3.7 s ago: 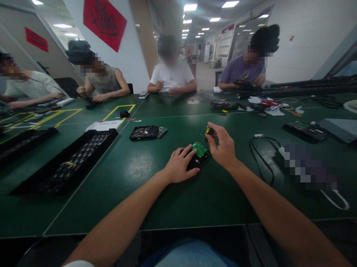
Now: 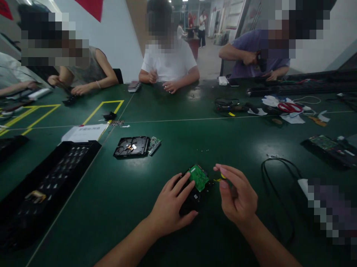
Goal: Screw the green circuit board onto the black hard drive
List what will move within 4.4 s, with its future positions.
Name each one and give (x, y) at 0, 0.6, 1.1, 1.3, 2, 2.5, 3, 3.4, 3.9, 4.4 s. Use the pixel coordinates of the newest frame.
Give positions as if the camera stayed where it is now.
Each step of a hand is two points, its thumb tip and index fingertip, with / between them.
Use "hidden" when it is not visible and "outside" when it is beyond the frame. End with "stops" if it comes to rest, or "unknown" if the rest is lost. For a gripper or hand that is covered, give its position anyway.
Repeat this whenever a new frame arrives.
yellow and black screwdriver: (220, 179) (218, 181) (217, 182) (218, 184) (217, 184) (210, 189) (206, 192) (214, 183) (217, 189) (216, 185)
right hand: (222, 184)/(222, 171) (220, 184)/(221, 175) (218, 185)/(221, 176) (218, 185)/(223, 175) (215, 186)/(219, 178) (211, 190)/(212, 183) (208, 192)/(205, 186) (215, 185)/(214, 173) (221, 187)/(216, 176) (219, 186)/(216, 173)

